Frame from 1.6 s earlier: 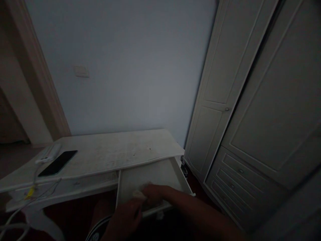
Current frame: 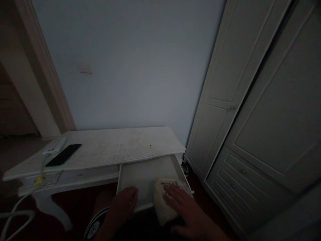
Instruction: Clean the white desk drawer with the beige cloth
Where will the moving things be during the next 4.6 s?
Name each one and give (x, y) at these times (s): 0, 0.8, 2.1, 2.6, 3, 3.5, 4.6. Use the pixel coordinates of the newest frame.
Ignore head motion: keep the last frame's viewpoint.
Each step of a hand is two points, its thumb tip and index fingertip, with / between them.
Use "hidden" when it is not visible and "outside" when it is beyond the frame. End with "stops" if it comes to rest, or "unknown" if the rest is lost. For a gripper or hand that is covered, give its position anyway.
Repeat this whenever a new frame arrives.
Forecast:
beige cloth with dark print: (169, 197) (147, 205) (176, 192) (154, 198) (152, 198) (153, 197) (153, 202)
right hand: (173, 229)/(164, 196) (124, 227)/(128, 199) (167, 211)/(166, 192) (130, 221)/(137, 203) (122, 220)/(127, 206) (122, 222)/(127, 206) (162, 195)/(161, 194)

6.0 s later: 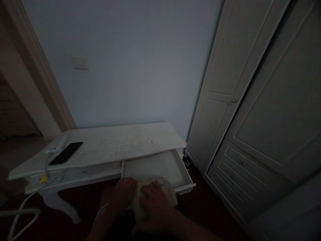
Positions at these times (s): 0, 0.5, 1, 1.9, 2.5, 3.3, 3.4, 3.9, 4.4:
beige cloth with dark print: (153, 196) (159, 195) (181, 185) (178, 188) (178, 187) (176, 191) (176, 191) (164, 194) (147, 199)
right hand: (136, 225)/(141, 201) (134, 215)/(138, 197) (166, 204)/(167, 183) (182, 201)/(173, 181) (183, 191)/(172, 183) (181, 200)/(172, 184) (181, 199)/(171, 184) (165, 200)/(163, 189) (149, 210)/(149, 196)

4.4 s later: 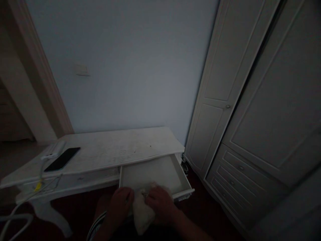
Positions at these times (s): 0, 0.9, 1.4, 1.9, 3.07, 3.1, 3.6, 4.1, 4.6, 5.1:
beige cloth with dark print: (145, 206) (151, 203) (141, 206) (175, 200) (114, 203) (116, 199) (134, 192) (163, 166) (137, 173) (163, 169)
left hand: (131, 192)/(133, 196) (131, 194)/(133, 198) (130, 196)/(133, 199) (128, 199)/(134, 197) (122, 228)/(121, 220) (121, 225)/(122, 219) (124, 213)/(128, 199) (147, 213)/(148, 207) (148, 214)/(148, 207) (145, 208)/(143, 204)
right hand: (147, 218)/(147, 203) (150, 215)/(151, 200) (138, 223)/(140, 205) (171, 208)/(172, 201) (105, 214)/(110, 198) (107, 207)/(111, 193) (132, 200)/(130, 191) (162, 169)/(163, 162) (131, 190)/(128, 180) (161, 180)/(160, 167)

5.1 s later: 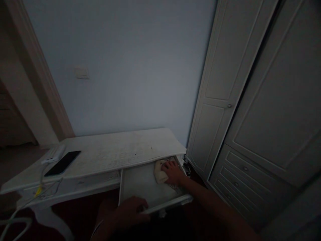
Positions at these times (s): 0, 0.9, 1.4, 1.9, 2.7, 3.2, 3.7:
beige cloth with dark print: (165, 171) (141, 176) (163, 177) (148, 173) (151, 192) (161, 175) (150, 173)
left hand: (147, 213)/(145, 209) (136, 185)/(135, 189) (136, 186)/(134, 190) (138, 181)/(135, 189) (146, 210)/(157, 184) (163, 177)/(166, 165) (153, 168)/(153, 162)
right hand: (163, 183)/(161, 169) (132, 195)/(129, 184) (163, 189)/(161, 176) (138, 180)/(140, 166) (169, 212)/(172, 203) (165, 211)/(171, 203) (164, 212)/(170, 202)

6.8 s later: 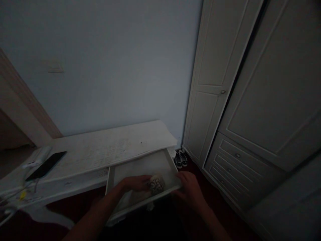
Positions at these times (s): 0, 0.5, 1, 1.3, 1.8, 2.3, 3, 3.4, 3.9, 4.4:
beige cloth with dark print: (155, 185) (172, 176) (160, 162) (167, 164) (185, 158) (178, 166) (178, 164) (177, 158) (189, 174) (167, 172)
left hand: (151, 193)/(158, 186) (174, 176)/(175, 173) (159, 154)/(159, 154) (172, 162)/(167, 157) (182, 167)/(187, 162) (190, 181)/(188, 180) (197, 183)/(193, 179) (182, 168)/(181, 165) (187, 182)/(183, 175) (159, 176)/(164, 172)
right hand: (172, 190)/(174, 178) (180, 186)/(183, 186) (180, 185)/(184, 187) (179, 186)/(184, 188) (179, 187)/(185, 188) (182, 188)/(187, 186) (181, 190)/(183, 187) stops

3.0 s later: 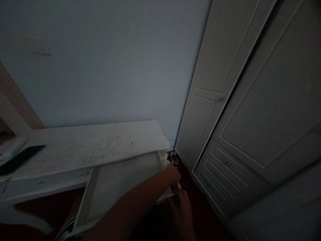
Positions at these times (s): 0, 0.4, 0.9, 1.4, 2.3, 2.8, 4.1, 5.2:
beige cloth with dark print: (169, 167) (168, 161) (178, 180) (156, 176) (147, 189) (52, 196) (91, 216) (116, 203)
left hand: (185, 189)/(182, 185) (172, 172)/(171, 169) (175, 189)/(172, 180) (147, 179)/(153, 175) (145, 194)/(152, 192) (42, 193)/(45, 189) (100, 231)/(110, 212) (117, 205)/(120, 195)

